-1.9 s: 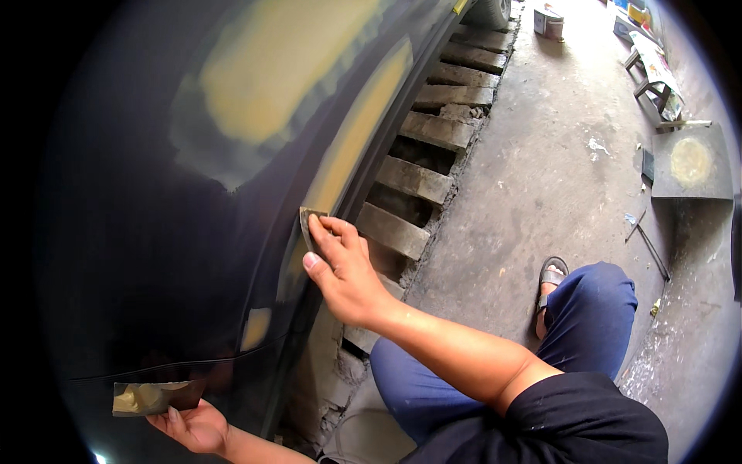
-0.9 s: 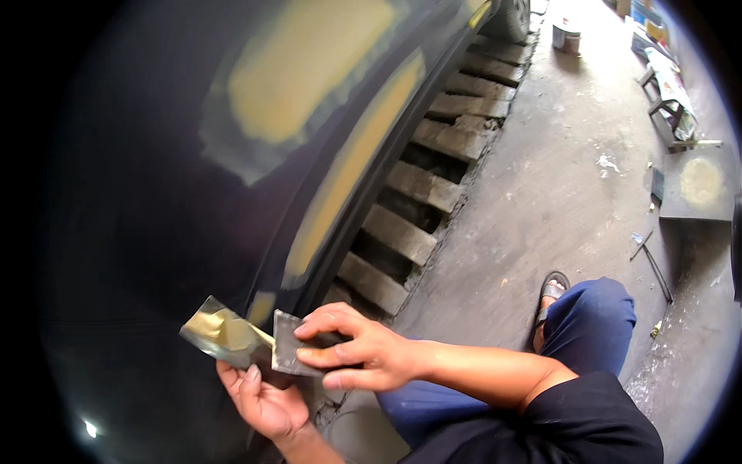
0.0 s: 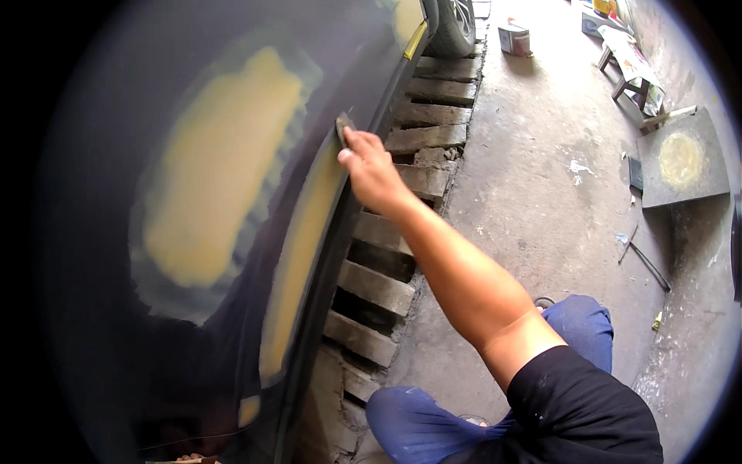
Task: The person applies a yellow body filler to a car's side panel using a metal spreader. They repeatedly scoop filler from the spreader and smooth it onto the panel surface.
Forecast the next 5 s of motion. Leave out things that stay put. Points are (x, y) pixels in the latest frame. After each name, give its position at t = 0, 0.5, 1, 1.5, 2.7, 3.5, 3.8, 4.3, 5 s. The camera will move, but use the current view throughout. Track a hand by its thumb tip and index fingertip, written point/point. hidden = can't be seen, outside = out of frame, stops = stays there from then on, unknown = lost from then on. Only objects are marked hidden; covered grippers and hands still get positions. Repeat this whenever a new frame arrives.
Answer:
metal spreader blade: (344, 130) (354, 125) (346, 129) (320, 288) (342, 139) (350, 132) (343, 156) (332, 169) (298, 294)
metal plate with a blob of yellow filler: (191, 461) (201, 445) (215, 424) (233, 398) (158, 460) hidden hidden hidden (149, 460)
left hand: outside/(163, 453) outside/(168, 463) outside (244, 431)/(214, 403) outside/(146, 463) (167, 462)/outside (166, 463)/outside (161, 461)/outside outside/(137, 454)
right hand: (345, 154)/(347, 132) (360, 146)/(358, 128) (344, 151)/(346, 134) (354, 326)/(324, 289) (349, 160)/(346, 138) (362, 151)/(357, 136) (360, 172)/(354, 158) (339, 186)/(337, 169) (303, 318)/(305, 288)

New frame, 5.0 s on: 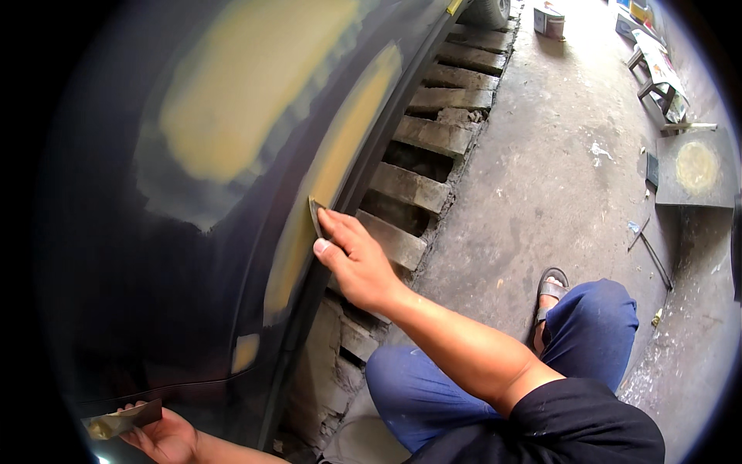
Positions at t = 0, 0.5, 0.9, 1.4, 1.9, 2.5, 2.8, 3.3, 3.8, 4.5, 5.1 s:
metal spreader blade: (318, 218) (292, 297) (280, 342) (316, 348) (415, 56) (322, 201) (290, 294) (291, 351) (313, 265) (456, 133) (496, 120)
metal plate with a blob of yellow filler: (123, 420) (126, 417) (128, 408) (245, 350) (144, 417) (147, 415) (147, 413) (155, 393) (203, 378) (149, 404) (239, 253)
left hand: (134, 427)/(111, 412) (139, 432)/(113, 412) (138, 422)/(114, 404) (258, 384)/(233, 346) (148, 425)/(130, 406) (156, 430)/(132, 409) (158, 431)/(133, 411) (165, 410)/(143, 390) (208, 406)/(184, 368) (154, 416)/(134, 397) (240, 295)/(209, 231)
right hand: (321, 246)/(325, 213) (293, 326)/(296, 288) (286, 365)/(284, 331) (344, 386)/(318, 360) (416, 69)/(419, 55) (323, 232)/(329, 193) (290, 324)/(291, 284) (307, 383)/(290, 346) (345, 302)/(328, 268) (459, 119)/(451, 107) (503, 106)/(488, 104)

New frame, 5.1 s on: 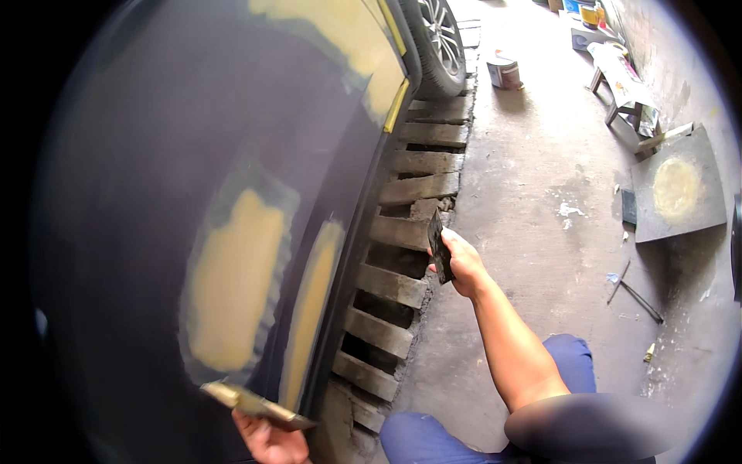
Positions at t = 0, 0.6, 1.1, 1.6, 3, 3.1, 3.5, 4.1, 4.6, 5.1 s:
metal spreader blade: (439, 247) (606, 248) (584, 72) outside (466, 75) (463, 77) (404, 73) (398, 69) (396, 82) (399, 76)
metal plate with a blob of yellow filler: (257, 406) (458, 109) outside (495, 59) (429, 87) (427, 116) (436, 192) (420, 201) (427, 203) (423, 199)
left hand: (262, 426)/(239, 396) (455, 132)/(443, 115) outside (471, 60)/(473, 57) (436, 91)/(424, 86) (436, 118)/(421, 118) (436, 194)/(432, 190) (431, 205)/(429, 203) (428, 204)/(425, 201) (427, 202)/(424, 198)
right hand: (443, 234)/(433, 229) (614, 209)/(554, 212) (602, 68)/(587, 71) outside (476, 76)/(470, 76) (466, 76)/(464, 80) (403, 76)/(406, 75) (396, 72)/(400, 71) (397, 84)/(398, 82) (398, 79)/(403, 77)

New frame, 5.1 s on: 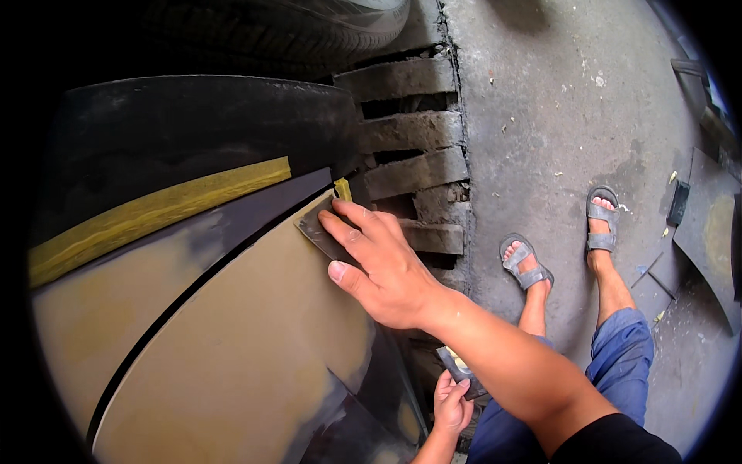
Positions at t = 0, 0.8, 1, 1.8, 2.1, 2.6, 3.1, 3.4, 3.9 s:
metal spreader blade: (325, 230) (329, 229) (334, 250) (338, 242) (331, 273) (316, 243) (310, 261) (292, 270) (305, 289)
metal plate with a blob of yellow filler: (459, 369) (462, 370) (461, 371) (471, 370) (464, 377) (471, 372) (474, 378) (474, 392) (476, 393)
right hand: (340, 269)/(332, 218) (342, 268)/(333, 220) (349, 284)/(337, 235) (357, 276)/(345, 227) (350, 307)/(330, 262) (334, 285)/(318, 232) (337, 307)/(315, 253) (315, 314)/(290, 258) (332, 324)/(307, 276)

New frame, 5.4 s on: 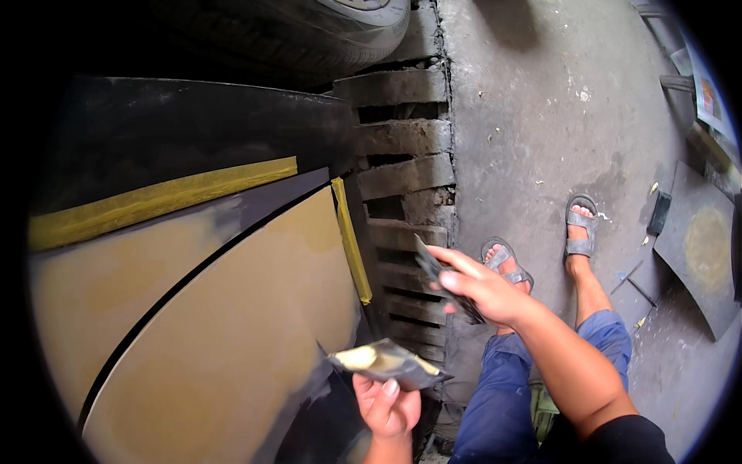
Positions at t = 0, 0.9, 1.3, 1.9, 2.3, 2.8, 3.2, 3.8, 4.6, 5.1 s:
metal spreader blade: (446, 280) (367, 218) (367, 255) (410, 335) (371, 264) (363, 264) (321, 290) (361, 239) (312, 278) (359, 371)
metal plate with a blob of yellow filler: (387, 365) (358, 397) (348, 404) (319, 374) (322, 401) (319, 413) (318, 415) (312, 421) (300, 432) (305, 395)
left hand: (396, 388)/(368, 359) (361, 412)/(331, 382) (351, 415)/(318, 388) (330, 398)/(290, 368) (334, 419)/(291, 395) (330, 429)/(287, 405) (328, 433)/(285, 408) (323, 435)/(276, 414) (313, 448)/(270, 427) (309, 425)/(269, 391)
right hand: (444, 276)/(429, 252) (369, 206)/(348, 197) (372, 253)/(352, 239) (428, 368)/(401, 339) (359, 231)/(344, 241) (343, 226)/(332, 243) (315, 301)/(323, 264) (347, 194)/(332, 223) (291, 258)/(324, 239) (422, 418)/(356, 371)

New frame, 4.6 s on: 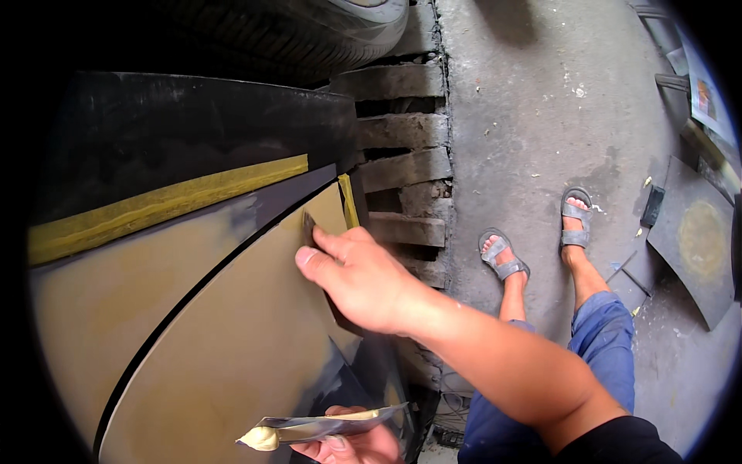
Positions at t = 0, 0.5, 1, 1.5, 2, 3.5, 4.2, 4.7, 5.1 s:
metal spreader blade: (325, 273) (386, 360) (403, 321) (391, 251) (369, 235) (401, 281) (367, 233) (316, 256) (329, 309)
metal plate with a blob of yellow filler: (320, 427) (324, 389) (323, 359) (298, 414) (298, 421) (303, 421) (303, 419) (297, 424) (290, 421)
left hand: (333, 441)/(290, 424) (330, 419)/(287, 387) (342, 394)/(300, 366) (323, 430)/(270, 415) (315, 438)/(265, 425) (311, 443)/(268, 419) (315, 441)/(272, 417) (309, 446)/(265, 418) (300, 449)/(257, 417)
right hand: (306, 253)/(333, 234) (448, 401)/(383, 361) (427, 366)/(403, 332) (380, 221)/(361, 224) (351, 200)/(345, 220) (392, 270)/(377, 255) (355, 186)/(340, 214) (299, 247)/(326, 232) (336, 346)/(317, 292)

